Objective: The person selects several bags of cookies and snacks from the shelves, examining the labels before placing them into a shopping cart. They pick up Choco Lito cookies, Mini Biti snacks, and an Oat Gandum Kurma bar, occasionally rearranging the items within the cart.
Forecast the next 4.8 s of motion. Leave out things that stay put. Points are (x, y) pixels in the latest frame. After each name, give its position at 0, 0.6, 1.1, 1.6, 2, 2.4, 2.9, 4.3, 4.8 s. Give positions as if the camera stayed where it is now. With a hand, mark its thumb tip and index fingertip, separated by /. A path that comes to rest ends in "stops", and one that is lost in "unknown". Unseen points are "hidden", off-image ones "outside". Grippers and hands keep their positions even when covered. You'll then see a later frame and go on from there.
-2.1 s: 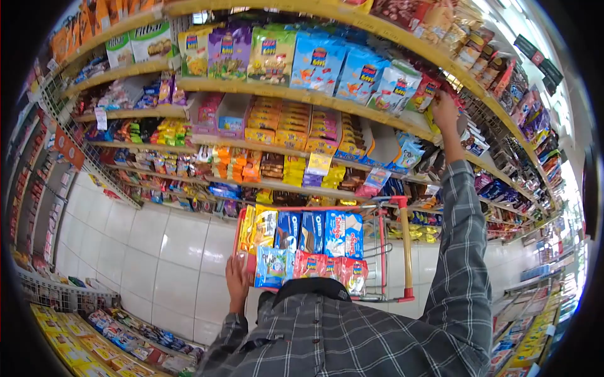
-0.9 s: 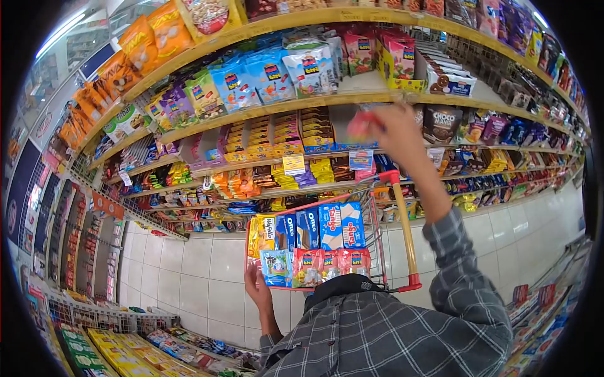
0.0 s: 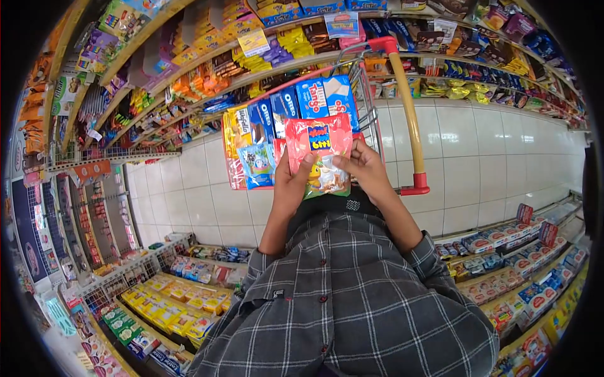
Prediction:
red Tini Wini Biti snack bag: (320, 154) (352, 125) (316, 155) (314, 157) stops
left hand: (310, 155)/(310, 143) (262, 175)/(265, 170) (314, 169)/(306, 138) (313, 181)/(311, 140) (312, 181)/(308, 141) (253, 164)/(248, 146) (234, 177)/(228, 163) unknown
right hand: (334, 160)/(336, 150) (362, 128)/(365, 120) (328, 162)/(332, 135) (325, 170)/(325, 149) (308, 151)/(313, 134) (292, 156)/(303, 135) (291, 163)/(306, 139) unknown

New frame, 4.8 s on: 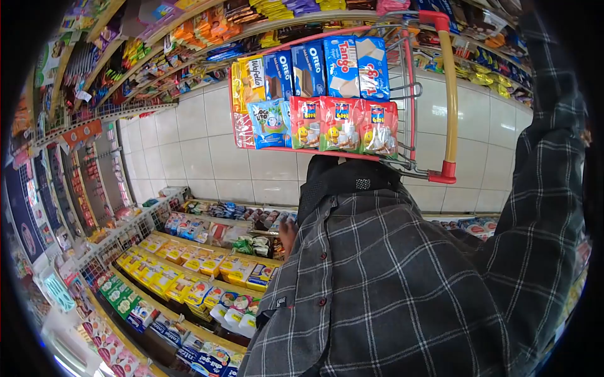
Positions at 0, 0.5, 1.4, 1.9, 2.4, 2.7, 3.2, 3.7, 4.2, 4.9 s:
pink strawberry Tini Wini Biti snack bag: hidden hidden (316, 118) (281, 123) stops
light blue Choco Lito cookie bag: (270, 123) (270, 123) (270, 123) (256, 119) (252, 119) (257, 121) (257, 124) (259, 122) (260, 124) (257, 128)

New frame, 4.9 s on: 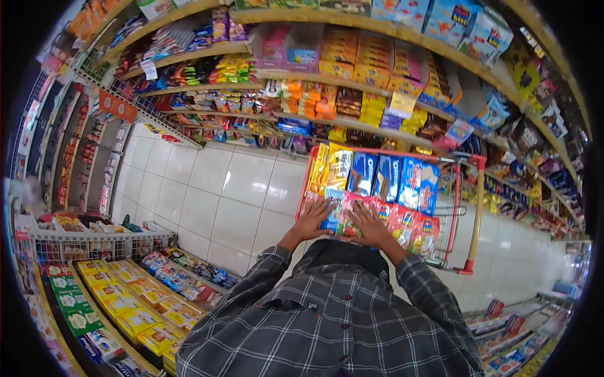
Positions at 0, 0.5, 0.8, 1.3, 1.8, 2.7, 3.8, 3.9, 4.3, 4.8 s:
red shopping cart with yellow handle: (382, 203) (382, 203) (388, 200) (389, 199) (389, 196) (401, 205) (439, 213) (440, 213) (442, 219) (444, 215)
pink strawberry Tini Wini Biti snack bag: (356, 215) (357, 211) (424, 241) stops
left hand: (332, 234)/(335, 204) (328, 227)/(323, 200) (304, 211)/(297, 199) (299, 199)/(305, 198) (306, 192)/(309, 191) (323, 199)/(327, 198) (367, 211)/(364, 209) (366, 212)/(362, 210) (371, 222)/(369, 221) (369, 212)/(368, 213)
right hand: (349, 240)/(347, 210) (368, 231)/(378, 205) (470, 227)/(487, 229) (472, 230)/(470, 246) (474, 227)/(472, 244) (483, 233)/(480, 247) (504, 237)/(502, 251) (504, 238)/(504, 251) (506, 242)/(506, 253) (506, 247)/(505, 256)

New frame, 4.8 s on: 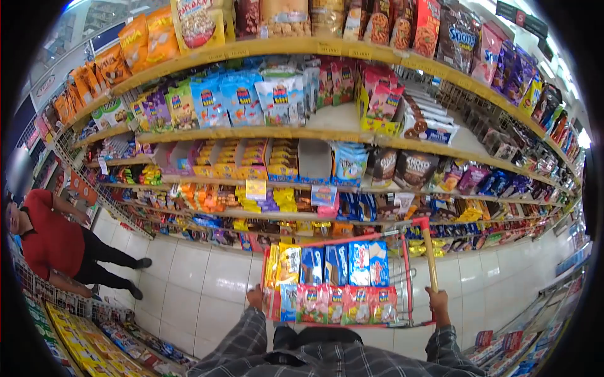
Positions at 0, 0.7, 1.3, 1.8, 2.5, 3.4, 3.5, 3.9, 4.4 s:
red shopping cart with yellow handle: (340, 278) (355, 283) (360, 284) (361, 278) (363, 273) (366, 266) stops
left hand: (260, 287)/(261, 288) (266, 292)/(267, 298) (273, 293)/(274, 299) (274, 289)/(275, 295) (278, 286)/(280, 291) (281, 278)/(282, 284) stops
right hand: (428, 288)/(431, 298) (439, 291)/(444, 298) (445, 288)/(447, 297) (445, 285)/(448, 294) (446, 282)/(449, 290) (449, 279)/(452, 287) stops

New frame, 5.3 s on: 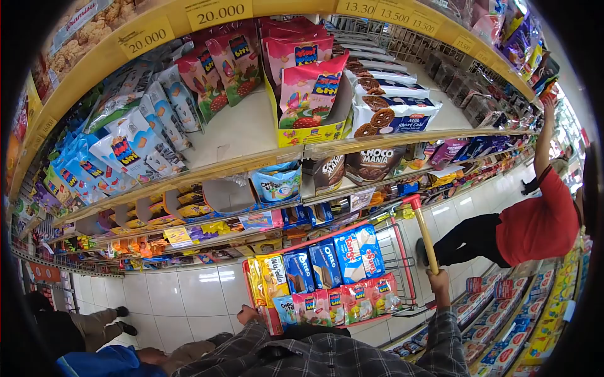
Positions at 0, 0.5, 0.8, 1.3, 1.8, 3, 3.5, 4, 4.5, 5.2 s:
red shopping cart with yellow handle: (328, 278) (321, 277) (317, 279) (317, 280) (313, 283) (299, 283) (285, 287) (270, 295) (257, 295) (243, 302)
left hand: (243, 306)/(246, 309) (236, 305)/(241, 308) (232, 302)/(238, 305) (231, 301)/(235, 304) (228, 301)/(232, 305) (211, 296)/(215, 302) (202, 296)/(209, 303) (193, 298)/(200, 303) (186, 302)/(192, 307) (178, 307)/(184, 311)
right hand: (428, 270)/(432, 276) (423, 274)/(426, 281) (421, 277)/(424, 284) (420, 278)/(423, 284) (415, 280)/(420, 287) (394, 291)/(402, 299) (380, 268)/(383, 273) (363, 249)/(371, 262) (347, 254)/(357, 266) (329, 261)/(339, 270)

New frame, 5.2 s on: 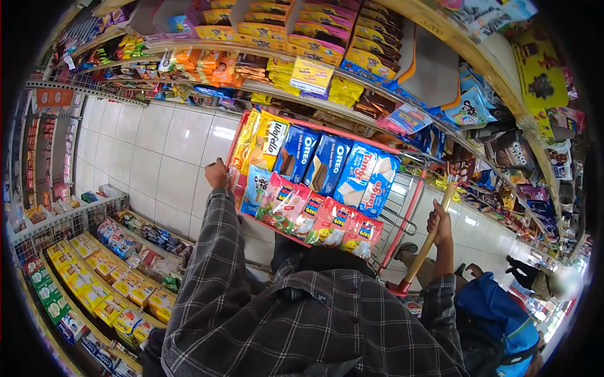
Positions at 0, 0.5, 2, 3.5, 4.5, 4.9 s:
red shopping cart with yellow handle: (323, 188) (300, 182) (193, 163) (144, 154) (143, 143) (140, 142)
left hand: (219, 159)/(221, 166) (204, 157)/(207, 163) (143, 146)/(146, 151) (115, 136)/(119, 142) (116, 128)/(119, 133) (115, 127)/(118, 134)
right hand: (436, 200)/(437, 213) (420, 195)/(424, 210) (301, 180)/(301, 195) (213, 171)/(222, 183) (208, 152)/(218, 161) (204, 146)/(212, 156)

